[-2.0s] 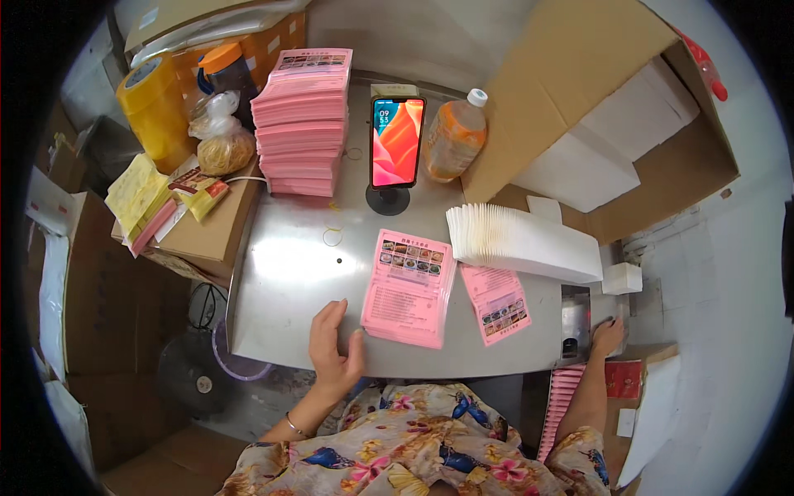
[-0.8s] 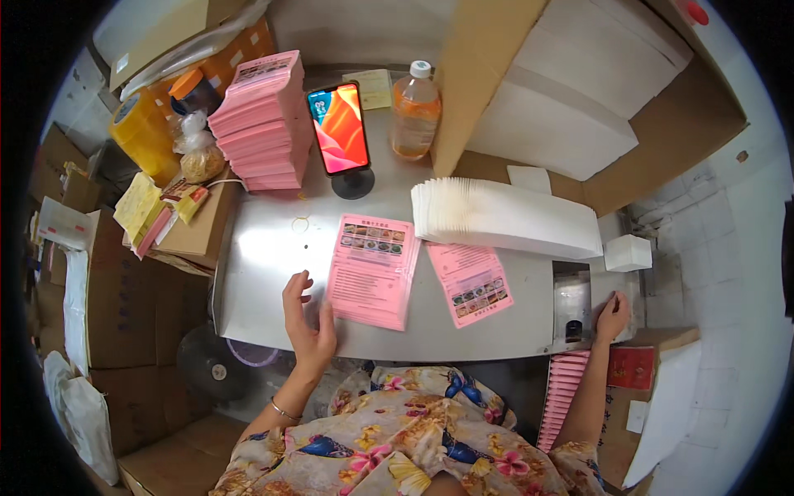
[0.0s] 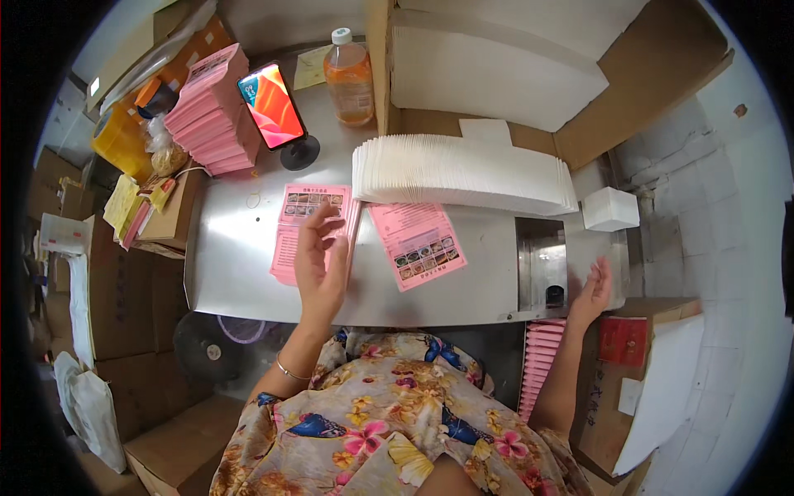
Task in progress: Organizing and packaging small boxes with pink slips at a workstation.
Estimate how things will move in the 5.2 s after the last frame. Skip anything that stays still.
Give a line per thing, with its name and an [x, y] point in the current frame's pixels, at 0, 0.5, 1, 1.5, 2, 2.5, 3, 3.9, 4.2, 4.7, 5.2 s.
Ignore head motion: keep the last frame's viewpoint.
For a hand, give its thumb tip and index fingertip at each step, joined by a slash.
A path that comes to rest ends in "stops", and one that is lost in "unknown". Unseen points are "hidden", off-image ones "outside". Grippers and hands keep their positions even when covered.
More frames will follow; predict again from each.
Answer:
long stack of white folded tissues: [457, 172] [457, 172] [457, 172] [457, 172] [457, 172] [457, 172] [457, 172] [457, 172] [443, 170] [448, 164] [501, 176]
short stack of white folded tissues: hidden hidden hidden hidden [524, 175] [587, 230] [602, 263] [611, 227] stops
left hand: [344, 237]/[331, 204] [319, 208]/[309, 184] [323, 202]/[309, 176] [338, 198]/[324, 169] [372, 211]/[359, 177] [570, 271]/[572, 210] [579, 288]/[574, 280] [381, 232]/[377, 199] [364, 179]/[352, 149] [423, 200]/[410, 153] [442, 210]/[433, 158]
right hand: [594, 272]/[603, 258] [573, 255]/[586, 237] [575, 205]/[566, 196] [532, 208]/[550, 183] [508, 199]/[537, 179] [555, 261]/[609, 251] [590, 283]/[609, 250] [552, 234]/[570, 201] [532, 197]/[543, 179] [486, 188]/[488, 171] [519, 241]/[556, 185]

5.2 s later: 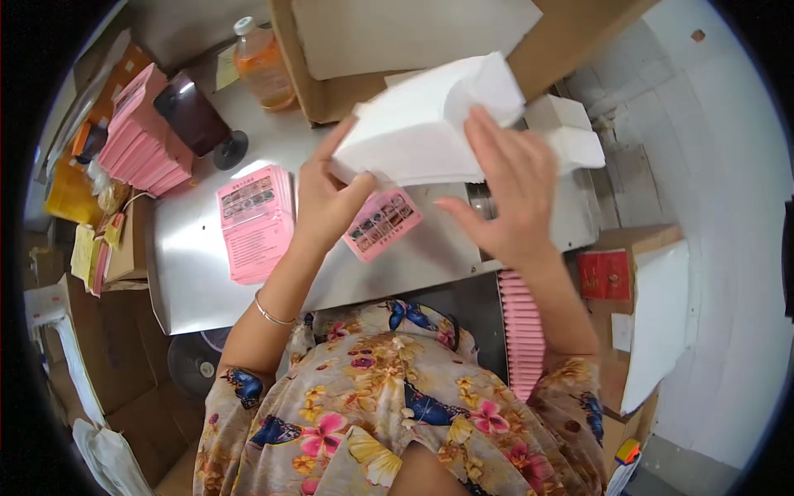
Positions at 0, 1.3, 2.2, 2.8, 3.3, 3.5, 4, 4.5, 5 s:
long stack of white folded tissues: [422, 124] [580, 196] [559, 223] stops
pink printed sleeve: [380, 221] [380, 221] [380, 221] [397, 228] [406, 237] [407, 237] [408, 237] [403, 253] [390, 252]
small bundle of white tissues: hidden hidden hidden hidden hidden hidden hidden [609, 217] [487, 236]
left hand: [369, 173]/[352, 123] [556, 227]/[550, 180] [528, 201]/[522, 158] [380, 265]/[409, 244] [388, 273]/[416, 254] [389, 274]/[418, 255] [390, 273]/[418, 253] [390, 278]/[408, 257] [372, 273]/[383, 250]
right hand: [455, 189]/[480, 120] [588, 217]/[590, 167] [551, 246]/[564, 206] [561, 234]/[574, 213] [567, 231]/[573, 218] [566, 231]/[574, 215] [562, 231]/[572, 213] [585, 218]/[591, 206] [474, 242]/[480, 227]

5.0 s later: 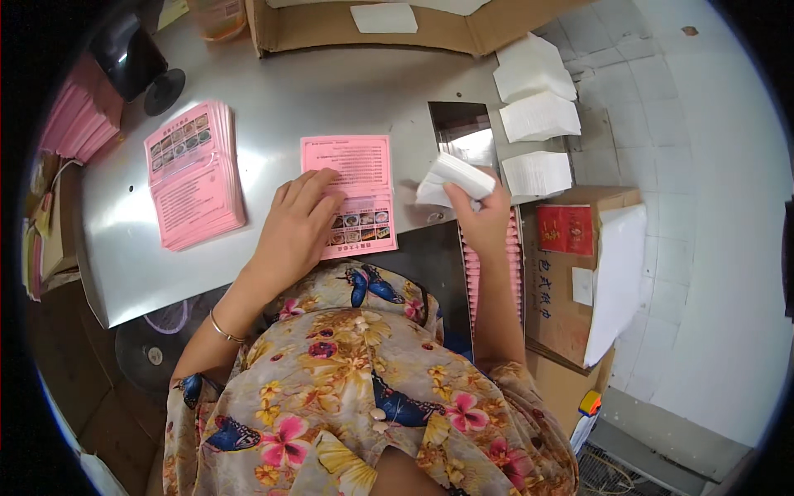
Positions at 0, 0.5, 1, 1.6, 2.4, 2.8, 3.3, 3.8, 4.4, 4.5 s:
pink printed sleeve: [349, 196] [356, 185] [393, 175] [375, 139] [361, 185] [361, 183] [409, 169] [446, 152] [478, 162] [478, 162]
pink printed sleeve: hidden hidden hidden hidden hidden hidden hidden [399, 170] [366, 185] [369, 184]
small bundle of white tissues: [455, 181] [440, 191] [403, 197] [373, 139] hidden hidden hidden hidden hidden hidden
small bundle of white tissues: hidden hidden hidden hidden hidden [553, 168] [427, 181] hidden hidden hidden
left hand: [326, 223]/[339, 195] [331, 218]/[340, 175] [374, 215]/[386, 169] [368, 182]/[364, 147] [352, 214]/[362, 184] [341, 216]/[350, 180] [403, 212]/[421, 154] [377, 239]/[387, 187] [346, 208]/[359, 178] [347, 208]/[358, 175]
right hand: [441, 187]/[447, 170] [442, 195]/[440, 167] [408, 207]/[396, 181] [475, 184]/[465, 165] [534, 178]/[542, 163] [552, 173]/[557, 156] [416, 184]/[404, 164] [453, 165]/[449, 149] [530, 183]/[538, 168] [531, 182]/[538, 167]

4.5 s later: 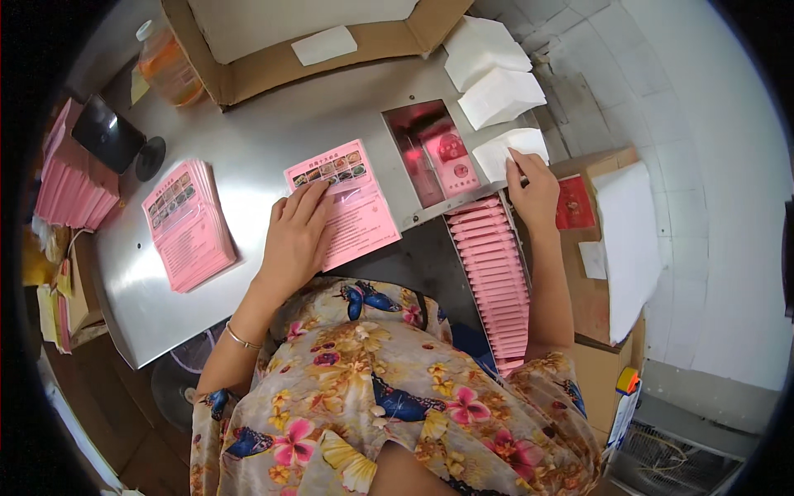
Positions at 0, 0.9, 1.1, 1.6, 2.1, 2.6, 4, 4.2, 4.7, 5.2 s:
pink printed sleeve: [344, 203] [362, 198] [367, 191] [348, 183] [335, 221] [329, 224] [341, 204] [340, 201] [356, 198] [340, 166]
small bundle of white tissues: hidden [457, 199] [387, 203] [345, 166] hidden hidden hidden hidden hidden hidden
left hand: [329, 229]/[331, 197] [350, 233]/[347, 192] [370, 229]/[372, 178] [355, 211]/[346, 191] [344, 240]/[348, 213] [314, 253]/[322, 220] [339, 247]/[338, 221] [333, 226]/[335, 195] [350, 230]/[343, 192] [365, 208]/[363, 152]
right hand: [507, 164]/[511, 148] [457, 192]/[449, 171] [374, 207]/[359, 193] [473, 171]/[470, 150] [498, 165]/[500, 147] [504, 161]/[503, 142] [498, 163]/[504, 144] [497, 166]/[501, 149] [476, 180]/[468, 156] [350, 184]/[336, 169]

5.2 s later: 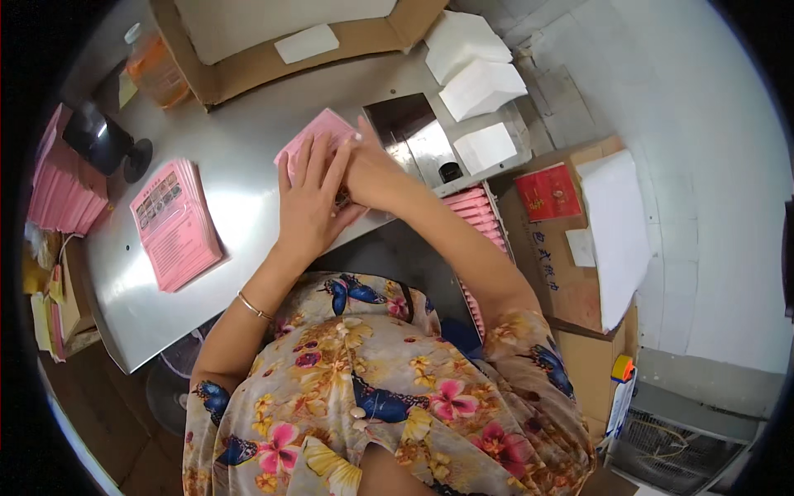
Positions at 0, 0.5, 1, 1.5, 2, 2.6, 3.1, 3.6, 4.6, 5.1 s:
pink printed sleeve: [328, 159] [353, 185] [357, 195] [354, 152] [430, 152] hidden hidden hidden hidden hidden
pink printed sleeve: hidden hidden hidden hidden [174, 218] [322, 191] [365, 174] [353, 163] [339, 201] [367, 172]
small bundle of white tissues: hidden hidden hidden hidden hidden [474, 153] [373, 192] [353, 148] hidden hidden
small bundle of white tissues: hidden hidden hidden hidden hidden hidden hidden hidden [484, 149] [380, 186]
left hand: [353, 201]/[351, 144] [364, 199]/[356, 178] [346, 223]/[345, 183] [365, 202]/[380, 148] [174, 223]/[170, 211] [302, 212]/[312, 189] [359, 208]/[358, 162] [357, 192]/[346, 164] [322, 234]/[329, 196] [363, 209]/[367, 164]
right hand: [337, 177]/[323, 162] [480, 160]/[483, 142] [463, 174]/[457, 150] [356, 159]/[349, 144] [463, 161]/[461, 142] [480, 158]/[479, 139] [370, 192]/[354, 173] [442, 169]/[438, 148] [485, 151]/[486, 131] [393, 194]/[366, 181]

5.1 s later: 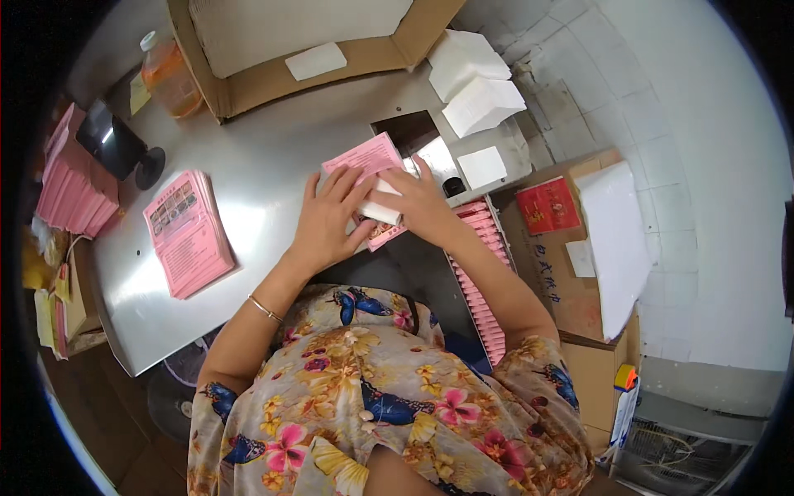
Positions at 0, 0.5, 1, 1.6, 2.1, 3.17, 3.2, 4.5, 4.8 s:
long stack of white folded tissues: [481, 166] [481, 166] [490, 163] [467, 196] [570, 106] hidden hidden hidden hidden
pink printed sleeve: [371, 188] [373, 170] [428, 169] hidden hidden hidden hidden hidden hidden
pink printed sleeve: [187, 233] [187, 233] [187, 233] [187, 233] [187, 233] [187, 233] [187, 233] [188, 234] [309, 219]
small bundle of white tissues: hidden hidden hidden hidden hidden [496, 158] [478, 174] [386, 223] [425, 180]
left hand: [367, 224]/[371, 181] [359, 219]/[362, 168] [351, 214]/[354, 191] [431, 214]/[432, 163] [427, 161]/[421, 131] [444, 209]/[428, 139] [436, 213]/[428, 156] [196, 254]/[194, 244] [328, 237]/[329, 226]
right hand: [396, 209]/[370, 197] [369, 178]/[359, 163] [461, 181]/[461, 162] [446, 213]/[442, 173] [543, 116]/[543, 97] [502, 175]/[511, 135] [486, 186]/[492, 139] [378, 228]/[370, 214] [414, 191]/[416, 174]

